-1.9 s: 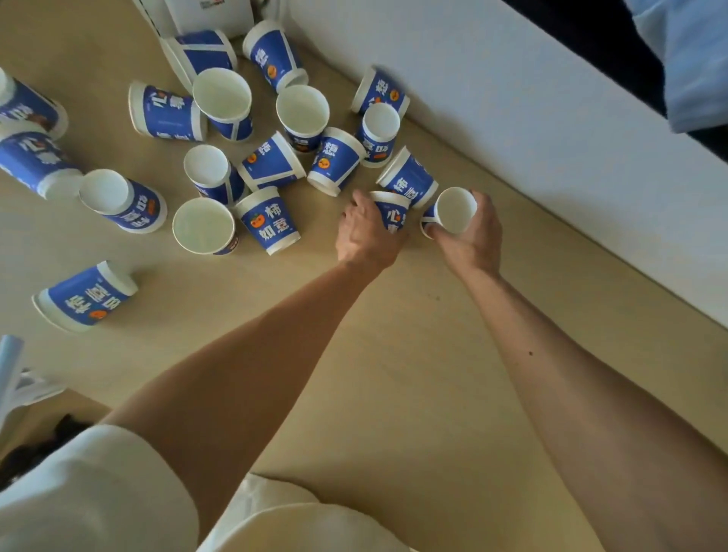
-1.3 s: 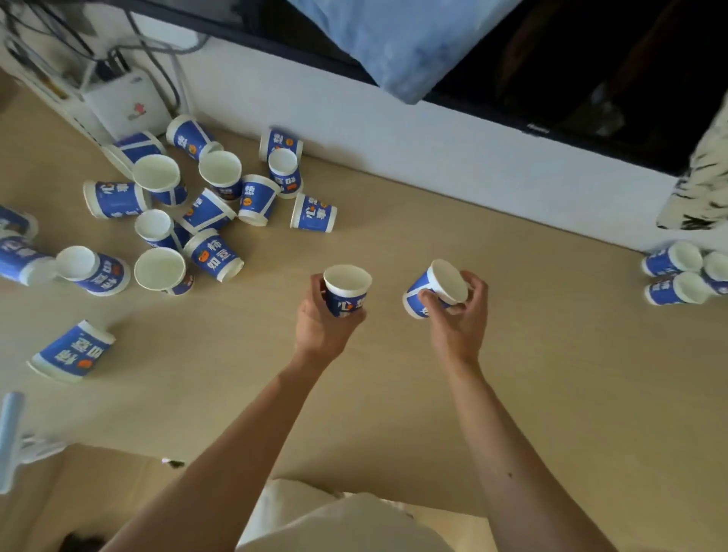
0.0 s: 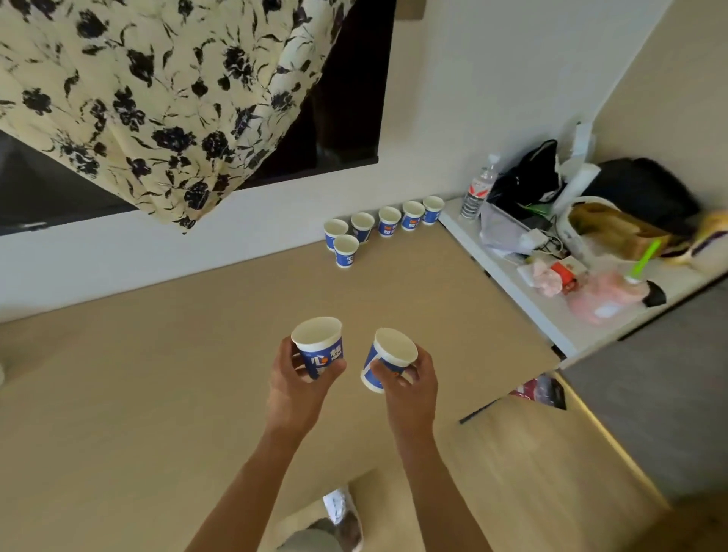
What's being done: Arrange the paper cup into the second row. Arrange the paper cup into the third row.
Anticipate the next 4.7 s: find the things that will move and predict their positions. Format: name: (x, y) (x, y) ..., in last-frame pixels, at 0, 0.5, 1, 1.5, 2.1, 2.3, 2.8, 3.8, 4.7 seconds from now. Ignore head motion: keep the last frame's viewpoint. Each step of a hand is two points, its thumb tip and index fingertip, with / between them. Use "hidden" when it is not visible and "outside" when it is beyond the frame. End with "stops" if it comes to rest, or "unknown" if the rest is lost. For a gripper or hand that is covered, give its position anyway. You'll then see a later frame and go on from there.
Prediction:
blue and white paper cup: (320, 345) (354, 283) (374, 253) (387, 243) (392, 240) (393, 242) (417, 229) (406, 225) (406, 227)
blue and white paper cup: (389, 359) (409, 294) (394, 246) (378, 240) stops
left hand: (345, 363)/(315, 337) (373, 308)/(350, 290) (388, 280)/(364, 262) (399, 270)/(374, 261) (402, 271)/(379, 259) (403, 273)/(379, 260) (423, 257)/(397, 244) (416, 272)/(392, 259) (383, 268)/(359, 265)
right hand: (375, 367)/(399, 343) (403, 312)/(419, 292) (388, 260)/(398, 247) (370, 255)/(379, 242) (369, 256)/(375, 243) (371, 260)/(378, 243) (418, 253)/(401, 248) (393, 248)/(402, 236) (391, 276)/(396, 263)

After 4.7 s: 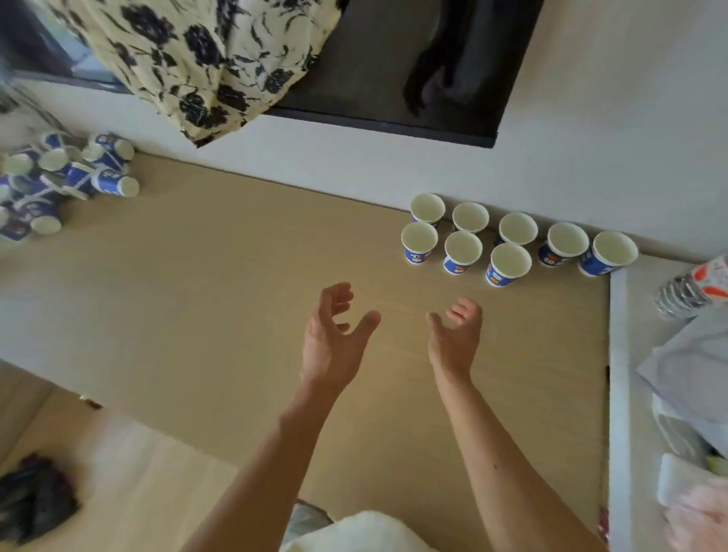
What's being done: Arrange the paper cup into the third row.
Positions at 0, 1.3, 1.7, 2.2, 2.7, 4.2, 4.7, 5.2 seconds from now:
blue and white paper cup: hidden (2, 223) (2, 223) (2, 223) (2, 223) outside outside (16, 387)
blue and white paper cup: hidden (39, 214) (39, 214) (39, 214) (39, 214) (44, 229) (54, 276) (91, 446)
left hand: (375, 312)/(351, 287) outside outside outside outside outside outside (6, 435)/(40, 371)
right hand: (432, 315)/(457, 302) (16, 368)/(34, 354) outside (32, 244)/(41, 243) (20, 216)/(45, 208) (39, 248)/(64, 223) (50, 284)/(84, 270) (74, 434)/(156, 417)

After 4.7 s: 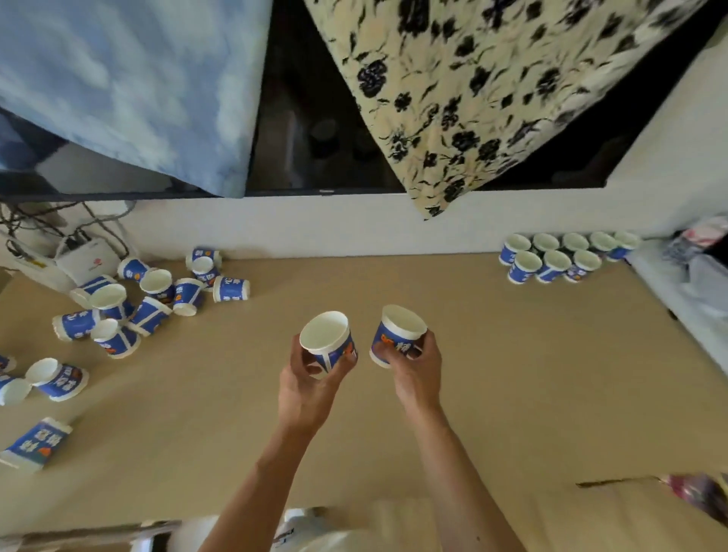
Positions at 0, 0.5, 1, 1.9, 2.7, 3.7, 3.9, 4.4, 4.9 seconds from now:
blue and white paper cup: (328, 340) (529, 386) (619, 360) (631, 283) (673, 280) (675, 278) (675, 277) (674, 272) (637, 275)
blue and white paper cup: (397, 335) (593, 395) (665, 402) (644, 311) (611, 273) (599, 268) stops
left hand: (353, 356)/(328, 333) (561, 417)/(523, 374) (650, 386)/(611, 352) (656, 298)/(624, 282) (690, 294)/(664, 277) (689, 293)/(664, 274) (685, 292)/(663, 270) (690, 289)/(658, 261) (665, 293)/(639, 278)
right hand: (377, 350)/(402, 328) (580, 406)/(597, 380) (649, 405)/(668, 392) (634, 315)/(649, 308) (611, 282)/(620, 272) (608, 281)/(620, 266) (636, 297)/(637, 277) (660, 290)/(663, 276) (623, 285)/(642, 280)

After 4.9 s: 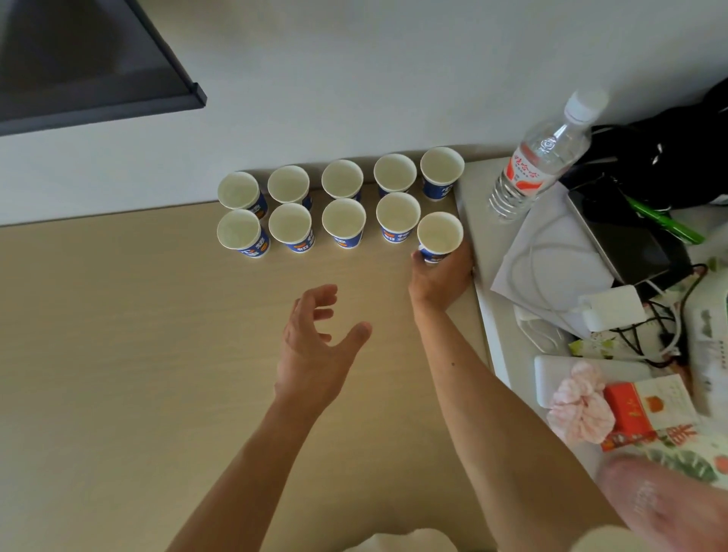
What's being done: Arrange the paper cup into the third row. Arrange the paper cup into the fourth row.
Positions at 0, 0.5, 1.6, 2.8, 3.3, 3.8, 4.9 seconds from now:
blue and white paper cup: (439, 237) (441, 235) (446, 216) stops
left hand: (367, 322)/(338, 289) (366, 321)/(347, 293) (343, 321)/(326, 299) outside outside outside outside
right hand: (412, 254)/(450, 242) (427, 253)/(446, 256) (433, 242)/(449, 242) outside/(18, 480) outside outside outside

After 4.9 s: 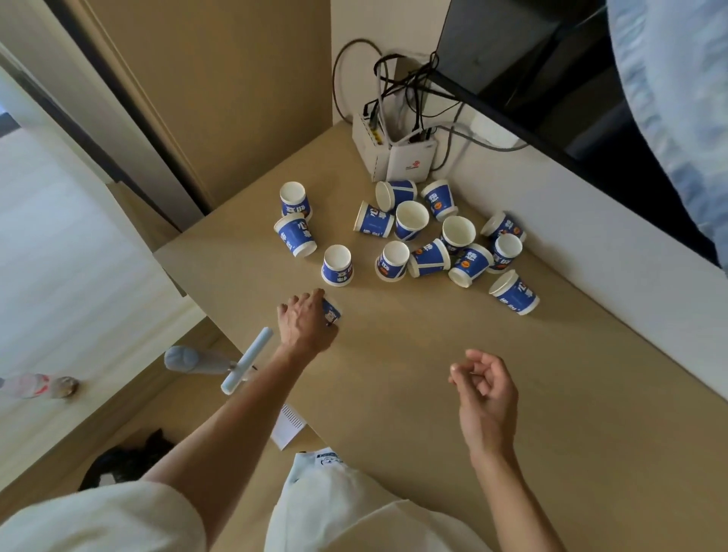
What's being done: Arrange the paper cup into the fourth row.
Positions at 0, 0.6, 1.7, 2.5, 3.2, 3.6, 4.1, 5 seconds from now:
blue and white paper cup: (325, 311) (454, 359) (407, 347) (573, 478) outside outside outside outside
blue and white paper cup: (514, 293) (514, 293) (493, 300) (640, 531) outside outside outside outside
left hand: (333, 323)/(322, 295) (458, 366)/(451, 341) (416, 378)/(408, 336) (559, 509)/(559, 450) outside outside outside outside
right hand: (453, 365)/(464, 354) (465, 362)/(469, 344) (481, 317)/(500, 292) (601, 520)/(656, 521) outside outside outside outside

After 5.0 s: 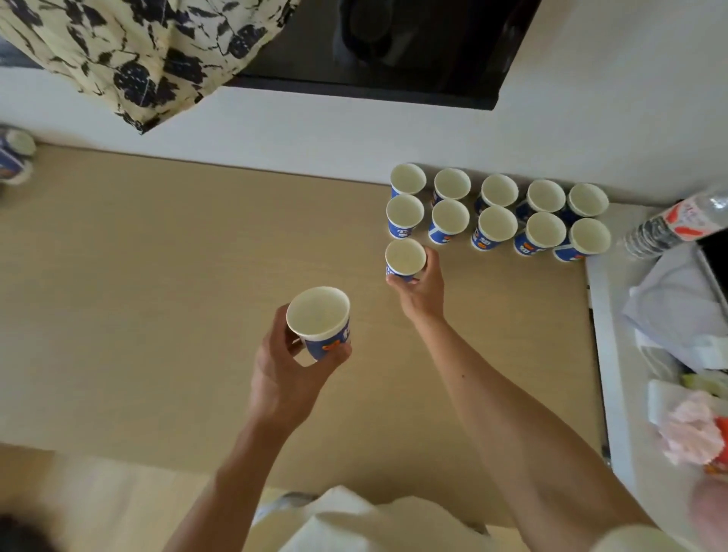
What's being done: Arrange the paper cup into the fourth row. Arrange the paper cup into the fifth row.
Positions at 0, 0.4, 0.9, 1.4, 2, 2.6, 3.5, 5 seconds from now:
blue and white paper cup: (321, 322) (337, 319) (336, 324) (350, 318) (440, 294) (454, 258) (447, 257) hidden
left hand: (349, 349)/(324, 308) (360, 349)/(337, 310) (359, 352)/(333, 313) (368, 347)/(337, 303) (426, 336)/(405, 282) (390, 354)/(369, 316) (340, 379)/(319, 354) outside
right hand: (389, 279)/(411, 254) (390, 273)/(409, 251) (390, 267)/(409, 248) (403, 301)/(425, 280) (420, 313)/(432, 277) (431, 272)/(455, 259) (405, 332)/(433, 306) outside

